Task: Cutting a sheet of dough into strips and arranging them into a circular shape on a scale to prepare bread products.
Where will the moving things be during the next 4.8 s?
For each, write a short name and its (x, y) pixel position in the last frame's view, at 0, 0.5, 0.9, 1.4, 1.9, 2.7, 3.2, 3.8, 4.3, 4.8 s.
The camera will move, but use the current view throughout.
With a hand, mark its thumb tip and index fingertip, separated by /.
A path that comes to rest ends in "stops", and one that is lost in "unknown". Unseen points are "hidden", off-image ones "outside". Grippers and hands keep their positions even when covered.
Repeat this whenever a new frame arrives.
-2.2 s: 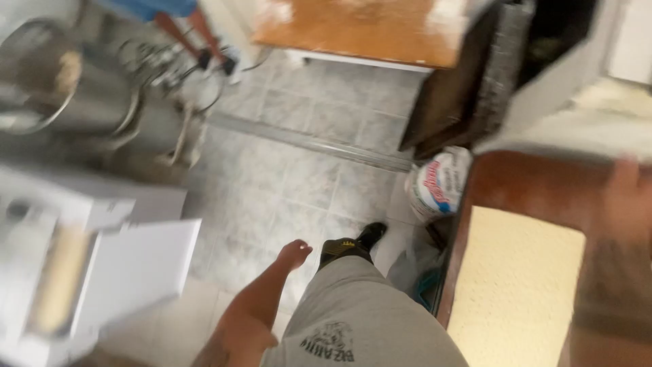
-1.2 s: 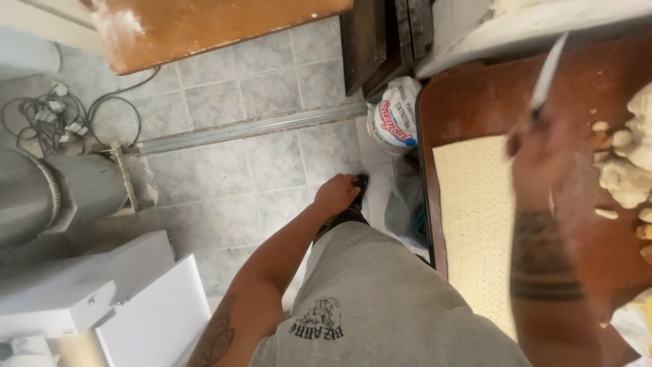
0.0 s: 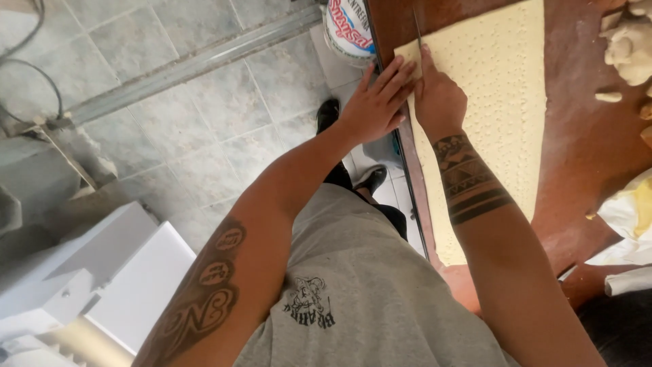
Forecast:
small knife with black handle: (419, 39) (431, 106) (442, 170) (447, 211) (451, 244) (486, 210) (470, 174) (451, 128) (461, 188) (465, 224)
left hand: (405, 115)/(415, 82) (417, 167)/(429, 139) (427, 214)/(439, 196) (432, 261)/(449, 257) (438, 269)/(450, 263) (435, 211)/(445, 198) (440, 110)/(431, 79) (448, 156)/(449, 125) (460, 220)/(463, 192) (473, 260)/(469, 231)
right hand: (422, 79)/(425, 47) (434, 135)/(435, 110) (442, 192)/(445, 172) (450, 233)/(450, 214) (455, 266)/(453, 247) (482, 230)/(490, 214) (439, 73)/(442, 87) (452, 151)/(456, 129) (466, 211)/(465, 191) (470, 249)/(469, 230)

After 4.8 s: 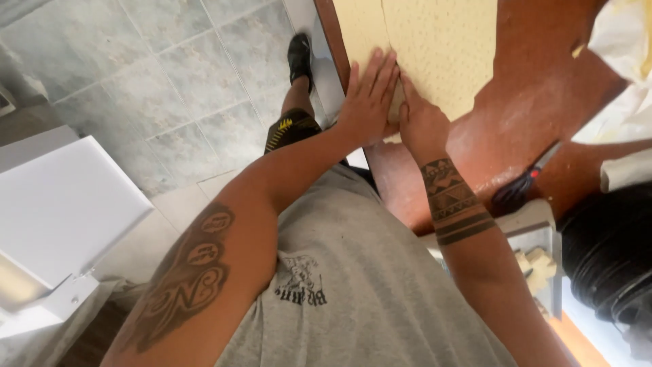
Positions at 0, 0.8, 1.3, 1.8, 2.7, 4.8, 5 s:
small knife with black handle: (398, 69) (439, 60) outside outside (421, 82) outside outside
left hand: (409, 121)/(398, 69) (403, 39)/outside outside outside (430, 117)/(419, 66) unknown
right hand: (406, 109)/(404, 79) (437, 99)/(446, 69) outside outside (430, 114)/(426, 86) outside (442, 3)/outside

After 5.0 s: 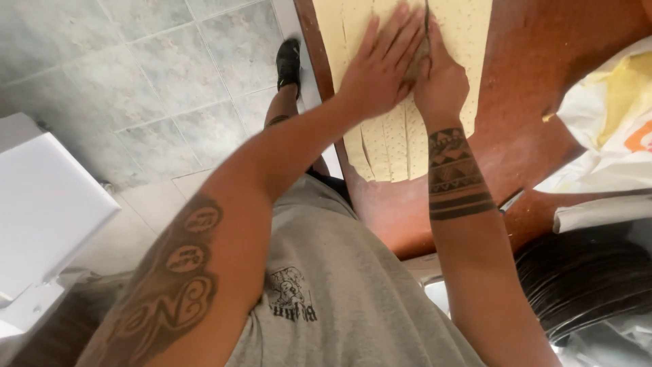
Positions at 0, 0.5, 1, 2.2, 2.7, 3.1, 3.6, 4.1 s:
small knife with black handle: (427, 20) (430, 100) (427, 135) hidden outside outside (451, 51) (450, 116)
left hand: (423, 71)/(425, 15) (427, 144)/(428, 94) (424, 172)/(430, 126) unknown
right hand: (434, 58)/(434, 18) (434, 132)/(435, 103) (429, 163)/(431, 137) outside outside (457, 19)/outside (463, 85)/(458, 53) (454, 146)/(455, 117)

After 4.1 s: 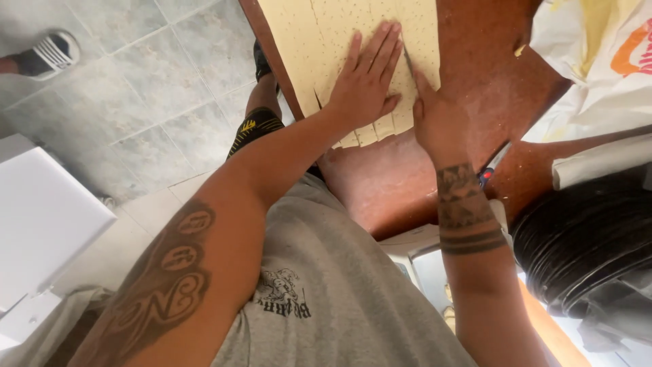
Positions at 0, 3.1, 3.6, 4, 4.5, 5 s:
small knife with black handle: (410, 66) outside (421, 36) (424, 71) (426, 119) (426, 171)
left hand: (404, 93)/(402, 39) outside (403, 5)/outside (413, 45)/(439, 5) (413, 84)/(447, 46) (330, 121)/(343, 87)
right hand: (419, 98)/(415, 67) (423, 6)/outside (431, 71)/(428, 37) (431, 105)/(428, 77) (430, 149)/(431, 124) (415, 184)/(431, 168)

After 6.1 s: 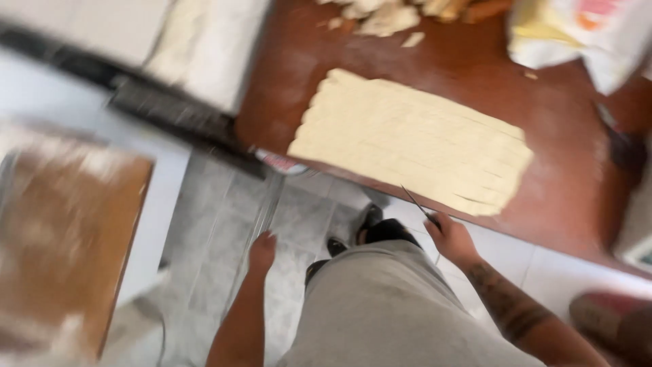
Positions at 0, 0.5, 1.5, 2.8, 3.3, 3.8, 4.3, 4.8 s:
small knife with black handle: (420, 207) (446, 177) (328, 103) (319, 116) (310, 131) (300, 148) (324, 173) (344, 86)
left hand: (273, 234)/(269, 230) (274, 183)/(269, 165) (304, 95)/(305, 76) (312, 109)/(321, 86) (299, 135)/(312, 109) (296, 148)/(307, 124) (298, 169)/(315, 136) (315, 133)/(329, 98)
right hand: (425, 222)/(429, 221) (442, 191)/(446, 190) (319, 123)/(331, 110) (308, 135)/(321, 119) (298, 151)/(311, 136) (287, 167)/(300, 149) (309, 191)/(324, 174) (336, 105)/(345, 92)

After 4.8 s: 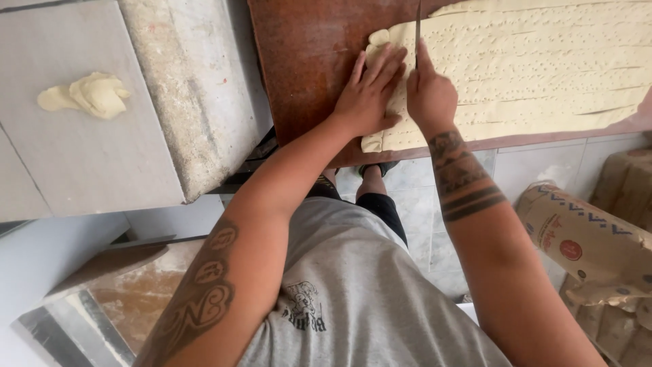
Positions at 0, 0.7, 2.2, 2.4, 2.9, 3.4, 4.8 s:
small knife with black handle: (418, 36) (405, 118) (420, 118) (414, 154) (427, 137) (440, 120) (473, 50)
left hand: (401, 118)/(405, 65) (402, 146)/(412, 103) (413, 147)/(427, 102) (413, 139)/(427, 97) (437, 95)/(445, 48) (443, 92)/(449, 46) (454, 115)/(465, 60)
right hand: (417, 69)/(420, 42) (400, 151)/(406, 123) (414, 150)/(422, 121) (412, 186)/(418, 160) (459, 68)/(461, 35) (437, 155)/(443, 127) (470, 81)/(476, 51)

